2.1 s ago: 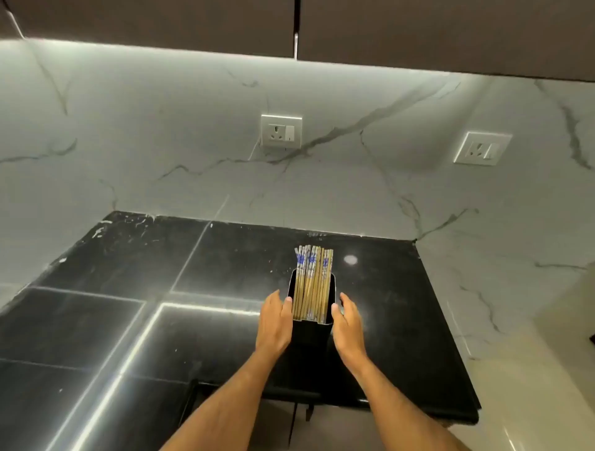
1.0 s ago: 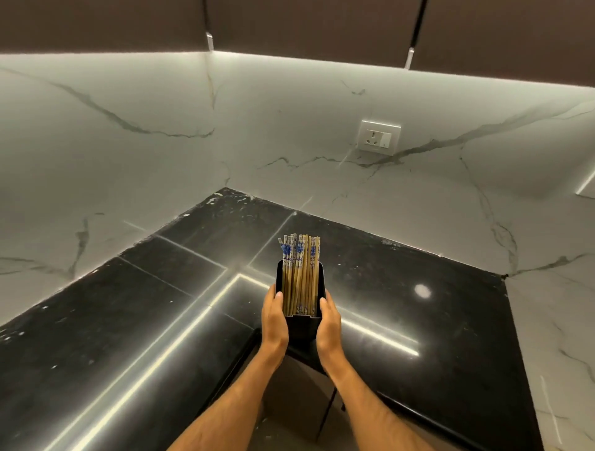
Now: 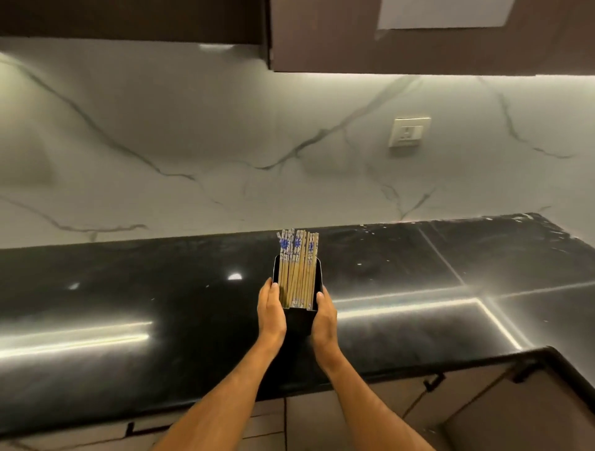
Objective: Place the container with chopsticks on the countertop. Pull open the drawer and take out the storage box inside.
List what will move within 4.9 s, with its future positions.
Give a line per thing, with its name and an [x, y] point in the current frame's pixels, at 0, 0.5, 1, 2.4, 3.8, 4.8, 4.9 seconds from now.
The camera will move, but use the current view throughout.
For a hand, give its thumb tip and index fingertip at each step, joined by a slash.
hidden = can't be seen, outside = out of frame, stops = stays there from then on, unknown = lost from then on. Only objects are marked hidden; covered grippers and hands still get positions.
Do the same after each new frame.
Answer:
black chopstick container: [297, 312] [185, 327] [144, 336] [141, 331] stops
kitchen drawer: [223, 410] [223, 410] [223, 410] [208, 405] [194, 425] outside outside
left hand: [274, 283]/[276, 277] [155, 303]/[162, 295] [117, 313]/[124, 305] outside/[134, 442] outside outside outside
right hand: [320, 294]/[307, 283] [204, 305]/[198, 297] [162, 315]/[169, 305] outside/[166, 437] outside outside outside

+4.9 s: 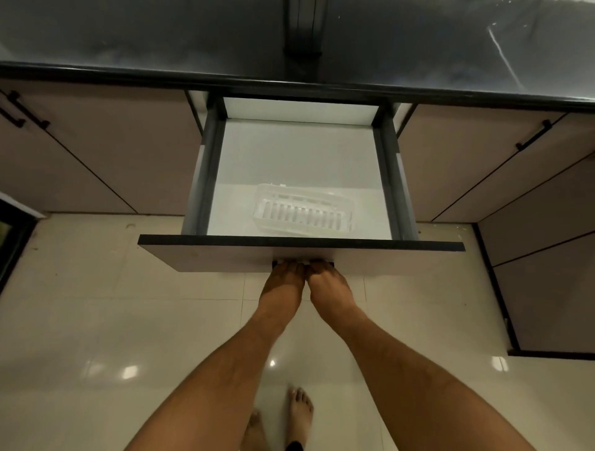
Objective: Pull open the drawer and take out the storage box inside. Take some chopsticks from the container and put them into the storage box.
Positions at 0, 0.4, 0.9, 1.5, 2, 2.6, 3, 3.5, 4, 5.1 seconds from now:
kitchen drawer: [299, 193] [300, 195] [305, 109] stops
left hand: [297, 283]/[302, 257] [301, 287]/[302, 269] [284, 229]/[291, 216] [260, 197]/[257, 195] [252, 211]/[255, 212] [254, 206]/[256, 208] [261, 129]/[260, 124] outside outside outside
right hand: [311, 285]/[304, 267] [318, 288]/[313, 277] [344, 235]/[344, 227] [358, 214]/[359, 213] [362, 214]/[358, 214] [356, 208]/[360, 207] [351, 139]/[361, 129] outside outside outside

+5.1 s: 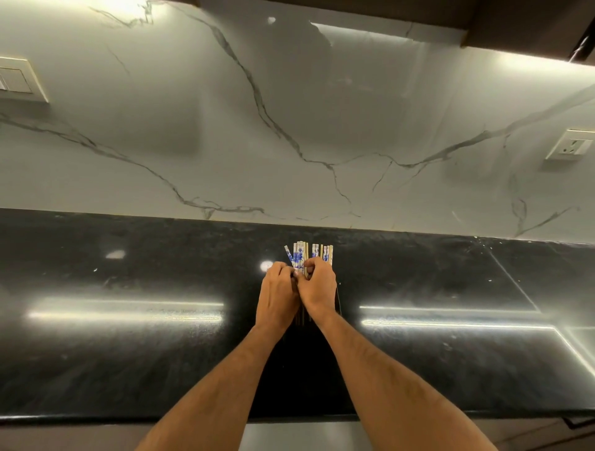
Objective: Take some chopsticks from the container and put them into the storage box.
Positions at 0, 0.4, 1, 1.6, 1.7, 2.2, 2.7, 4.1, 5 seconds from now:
bunch of blue-patterned wooden chopsticks: hidden [301, 270] [301, 269] [308, 269] [311, 268] [324, 245] [329, 291] [289, 270] [314, 260]
left hand: [298, 279]/[297, 277] [304, 279]/[300, 269] [294, 279]/[294, 262] [293, 274]/[292, 258] [288, 270]/[288, 254] [322, 253]/[330, 254] [329, 294]/[339, 305] [298, 263]/[316, 263] [325, 269]/[335, 265]
right hand: [297, 273]/[305, 262] [298, 273]/[301, 269] [297, 273]/[301, 269] [305, 269]/[306, 265] [310, 265]/[309, 261] [328, 224]/[322, 218] [336, 255]/[332, 256] [315, 318]/[311, 314] [371, 292]/[321, 276]

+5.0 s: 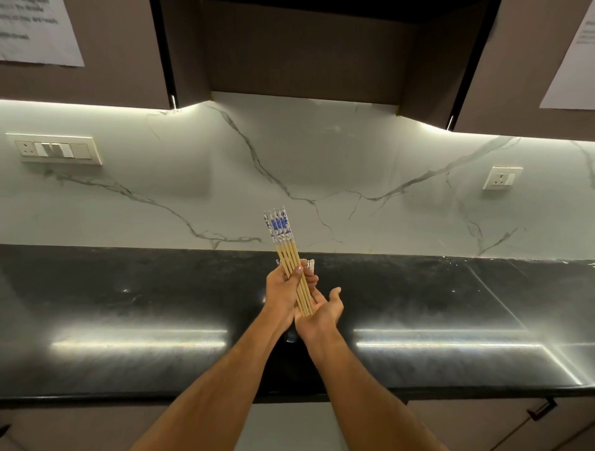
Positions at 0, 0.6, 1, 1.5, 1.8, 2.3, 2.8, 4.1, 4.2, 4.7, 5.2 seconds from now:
bunch of blue-patterned wooden chopsticks: [291, 263] [308, 299] [310, 305] [311, 309] [313, 312] [308, 320] [312, 357] outside outside outside outside
left hand: [297, 268]/[305, 266] [312, 305]/[320, 306] [311, 306]/[319, 306] [314, 311]/[321, 311] [318, 316]/[324, 315] [311, 327]/[313, 329] [302, 365]/[305, 359] outside outside outside outside
right hand: [333, 286]/[297, 275] [307, 263]/[300, 261] [311, 272]/[307, 267] [312, 277]/[320, 250] [316, 280]/[322, 254] [329, 295]/[342, 262] [326, 361]/[324, 356] outside outside outside outside

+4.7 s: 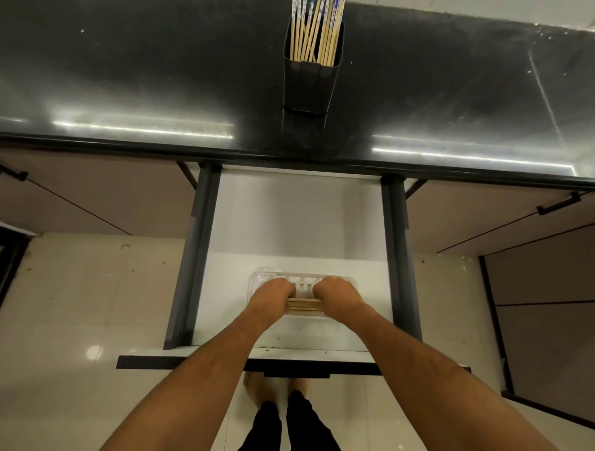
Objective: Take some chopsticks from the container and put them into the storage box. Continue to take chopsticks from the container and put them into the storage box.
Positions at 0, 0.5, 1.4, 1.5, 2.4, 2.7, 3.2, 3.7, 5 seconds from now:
clear plastic storage box: [303, 291] [303, 291] [304, 297] [304, 298] [304, 298] [303, 299] [300, 309] hidden hidden
left hand: [286, 304]/[292, 302] [279, 297]/[286, 297] [240, 288]/[245, 296] [241, 288]/[245, 297] [241, 286]/[245, 297] [239, 283]/[243, 294] [273, 197]/[261, 185] [311, 43]/[297, 13] [298, 0]/[299, 13]
right hand: [324, 299]/[320, 298] [327, 301]/[322, 296] [365, 279]/[360, 290] [365, 278]/[360, 290] [361, 279]/[357, 293] [361, 277]/[360, 291] [339, 202]/[360, 189] [350, 63]/[381, 26] [305, 3]/outside

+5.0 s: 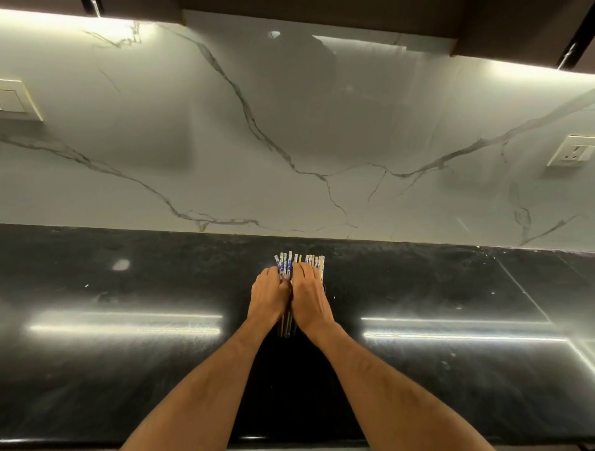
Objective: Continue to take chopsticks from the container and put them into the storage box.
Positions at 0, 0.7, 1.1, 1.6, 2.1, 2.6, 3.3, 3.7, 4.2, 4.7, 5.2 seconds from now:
bunch of blue-patterned wooden chopsticks: [285, 272] [285, 274] [284, 277] [288, 278] [288, 282] [288, 284] [311, 274] [332, 294] [348, 318] [359, 332] [334, 367]
left hand: [284, 273]/[285, 280] [281, 270]/[286, 276] [277, 275]/[286, 280] [279, 274]/[291, 275] [280, 278]/[283, 273] [282, 277]/[285, 275] [316, 268]/[327, 271] [339, 291]/[349, 290] [358, 316]/[367, 312] [369, 332]/[376, 328] [343, 368]/[348, 364]
right hand: [290, 280]/[292, 264] [289, 271]/[289, 261] [282, 271]/[285, 268] [281, 274]/[287, 263] [282, 284]/[288, 268] [284, 286]/[289, 273] [301, 238]/[319, 191] [326, 253]/[335, 205] [344, 272]/[353, 223] [362, 284]/[368, 237] [362, 319]/[386, 252]

